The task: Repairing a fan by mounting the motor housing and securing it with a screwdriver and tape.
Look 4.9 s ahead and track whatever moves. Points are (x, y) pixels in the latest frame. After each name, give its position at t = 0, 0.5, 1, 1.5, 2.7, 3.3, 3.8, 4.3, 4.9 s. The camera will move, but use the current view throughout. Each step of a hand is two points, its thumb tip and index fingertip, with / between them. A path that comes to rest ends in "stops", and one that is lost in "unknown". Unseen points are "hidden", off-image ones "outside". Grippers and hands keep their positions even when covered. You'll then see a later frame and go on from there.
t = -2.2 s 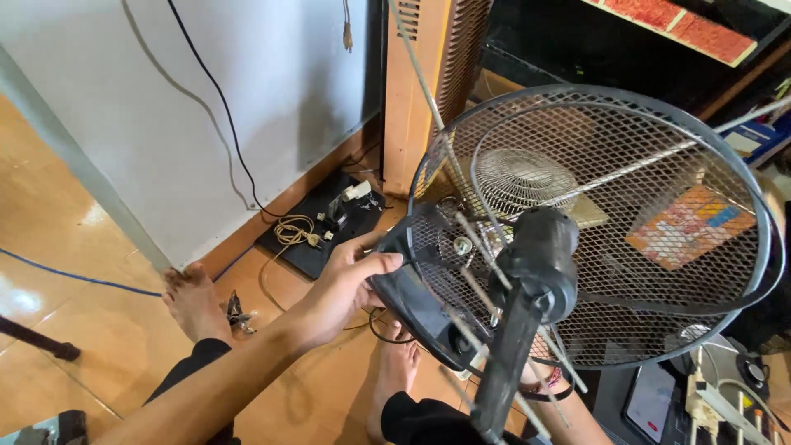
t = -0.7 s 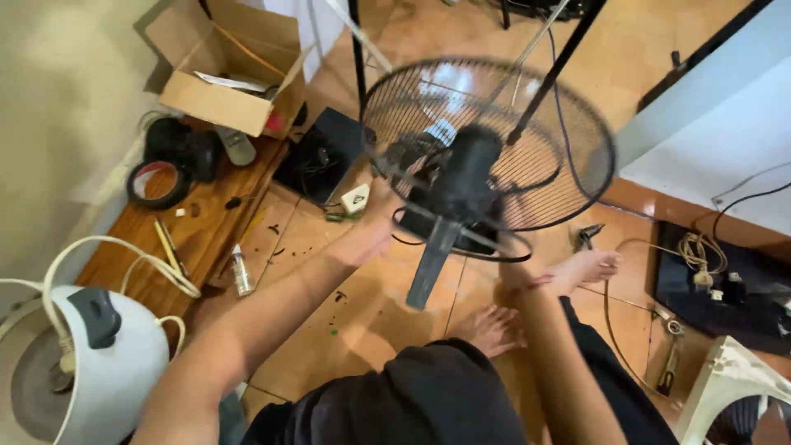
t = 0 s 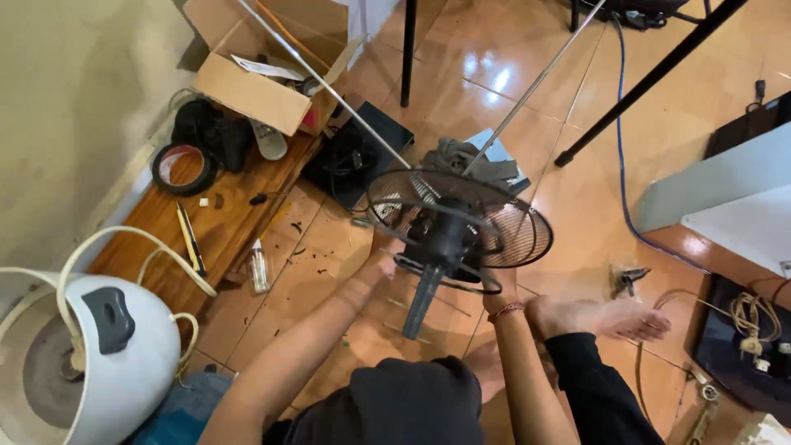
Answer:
black indoor TV antenna with mesh dish: (447, 232) (434, 225) (425, 226) (421, 208) (350, 179) (346, 181) (335, 174) (435, 219) (634, 350)
small roll of black electrical tape: hidden (317, 86) (317, 86) (317, 86) (317, 86) (311, 83) (387, 56) (594, 210) (735, 416)
left hand: (412, 219)/(415, 208) (401, 221)/(400, 230) (387, 226)/(382, 231) (381, 204)/(374, 208) (300, 163)/(291, 170) (300, 154)/(289, 154) (289, 173)/(283, 171) (399, 190)/(389, 188) (605, 304)/(594, 291)
right hand: (483, 214)/(485, 215) (459, 229)/(464, 225) (459, 234)/(464, 233) (453, 228)/(457, 223) (312, 83)/(328, 88) (315, 84)/(329, 87) (396, 71)/(393, 59) (593, 200)/(597, 207) (741, 407)/(726, 402)

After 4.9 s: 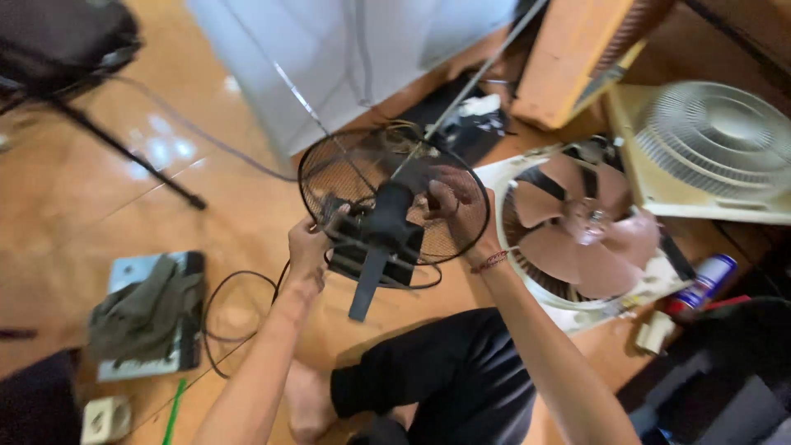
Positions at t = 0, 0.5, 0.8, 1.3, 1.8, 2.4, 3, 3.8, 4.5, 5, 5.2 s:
black indoor TV antenna with mesh dish: (388, 216) (439, 240) (409, 227) (411, 232) (434, 211) stops
small roll of black electrical tape: (435, 198) (522, 229) (530, 213) (466, 256) (483, 255) (484, 239) (497, 296) (587, 347) (523, 271) (539, 265) (536, 269)
left hand: (339, 220)/(330, 218) (404, 231)/(394, 238) (382, 250)/(383, 251) (383, 252)/(371, 242) (342, 221)/(345, 216) (497, 242)/(495, 221) (522, 296)/(532, 269) (555, 363)/(588, 346) (503, 275)/(505, 270) (515, 264)/(522, 256) (517, 260)/(509, 268)
right hand: (430, 189)/(430, 192) (533, 225)/(522, 230) (543, 211)/(523, 210) (480, 254)/(459, 255) (505, 258)/(474, 261) (502, 241)/(482, 243) (532, 280)/(508, 264) (536, 365)/(599, 357) (489, 290)/(512, 286) (502, 282)/(526, 275) (503, 276)/(526, 273)

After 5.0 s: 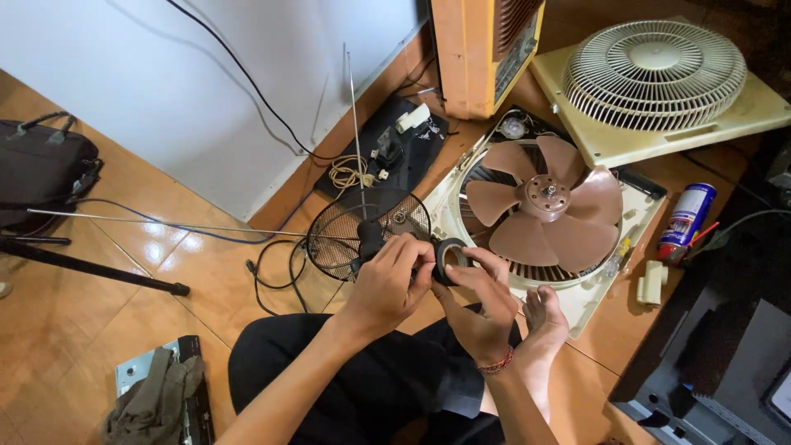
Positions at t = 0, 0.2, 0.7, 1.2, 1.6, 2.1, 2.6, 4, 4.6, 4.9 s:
black indoor TV antenna with mesh dish: (368, 239) (368, 239) (368, 239) (368, 239) (368, 239) (368, 239) (368, 239) (389, 245) (383, 228) (381, 225)
small roll of black electrical tape: (450, 261) (446, 266) (453, 265) (448, 267) (482, 265) (442, 275) (457, 285) (437, 291) stops
left hand: (428, 267)/(428, 258) (424, 264)/(420, 274) (440, 270)/(432, 253) (426, 258)/(426, 258) (420, 244)/(420, 241) (415, 248)/(415, 245) (411, 237)/(415, 185) (365, 300)/(350, 288) (370, 292)/(353, 277) (386, 291)/(358, 258)
right hand: (432, 285)/(446, 273) (427, 281)/(445, 272) (432, 275)/(449, 269) (440, 277)/(457, 276) (464, 253)/(487, 261) (432, 290)/(456, 266) (465, 247)/(459, 254) (423, 266)/(426, 265) stops

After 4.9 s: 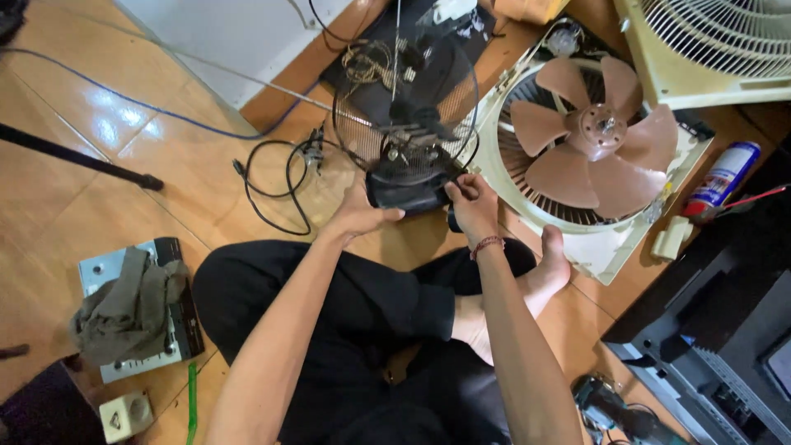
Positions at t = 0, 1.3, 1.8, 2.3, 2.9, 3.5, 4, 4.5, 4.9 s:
black indoor TV antenna with mesh dish: (408, 136) (567, 105) (576, 88) (573, 88) (564, 88) (555, 80) (549, 77) (556, 75) (556, 76)
small roll of black electrical tape: (454, 220) (560, 244) (579, 222) (563, 232) (577, 224) (568, 202) (564, 202) (558, 205) (556, 204)
left hand: (411, 212)/(379, 171) (504, 195)/(524, 167) (528, 186)/(551, 155) (514, 183)/(542, 149) (509, 185)/(528, 145) (505, 187)/(508, 156) (500, 180)/(505, 163) (507, 164)/(514, 161) (510, 169)/(511, 167)
right hand: (448, 186)/(452, 186) (571, 204)/(573, 207) (584, 180)/(585, 182) (556, 193)/(556, 192) (550, 189)/(550, 189) (548, 169)/(538, 178) (546, 170)/(535, 173) (538, 175)/(527, 180) (533, 176)/(527, 181)

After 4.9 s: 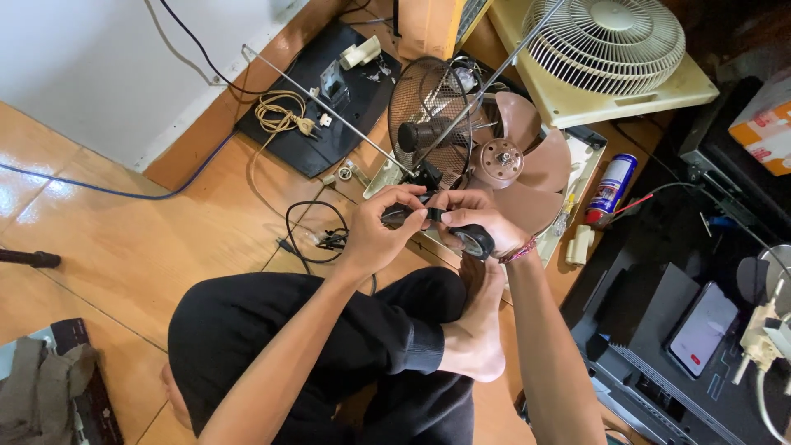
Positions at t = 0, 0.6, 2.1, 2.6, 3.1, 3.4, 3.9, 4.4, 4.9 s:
small roll of black electrical tape: (472, 240) (476, 237) (479, 230) (480, 228) (481, 231) (483, 233) (494, 231) (487, 217) (503, 215)
left hand: (424, 211)/(425, 209) (412, 206)/(413, 208) (415, 210)/(410, 203) (409, 245)/(423, 197) (437, 226)/(442, 183) (435, 225)/(436, 192) stops
right hand: (447, 215)/(443, 219) (443, 212)/(444, 216) (448, 209)/(452, 212) (449, 204)/(453, 208) (451, 207)/(455, 208) (452, 214)/(453, 211) (462, 221)/(459, 227) (472, 219)/(471, 217) (483, 222)/(486, 220)

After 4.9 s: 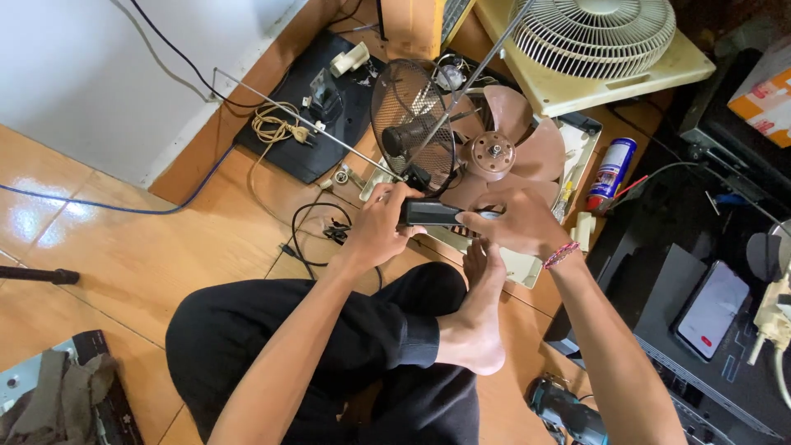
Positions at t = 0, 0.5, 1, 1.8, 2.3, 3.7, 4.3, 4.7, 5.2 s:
black indoor TV antenna with mesh dish: (412, 143) (410, 144) (409, 143) (409, 143) (410, 141) (418, 129) (415, 131) (419, 119) (417, 87)
small roll of black electrical tape: (487, 211) (491, 210) (492, 209) (483, 211) (474, 212) (466, 210) (470, 217) (495, 212) (553, 210)
left hand: (422, 229)/(419, 198) (418, 229)/(415, 200) (420, 229)/(415, 199) (420, 227)/(418, 196) (414, 220)/(426, 207) (396, 207)/(398, 164) (401, 196)/(426, 184) (426, 213)/(432, 193) (430, 213)/(451, 192)
right hand: (467, 220)/(472, 218) (457, 215)/(478, 212) (460, 216)/(477, 214) (454, 218)/(457, 199) (454, 210)/(448, 201) (448, 200)/(444, 192) (451, 214)/(448, 200) (469, 216)/(464, 206) (515, 228)/(507, 199)

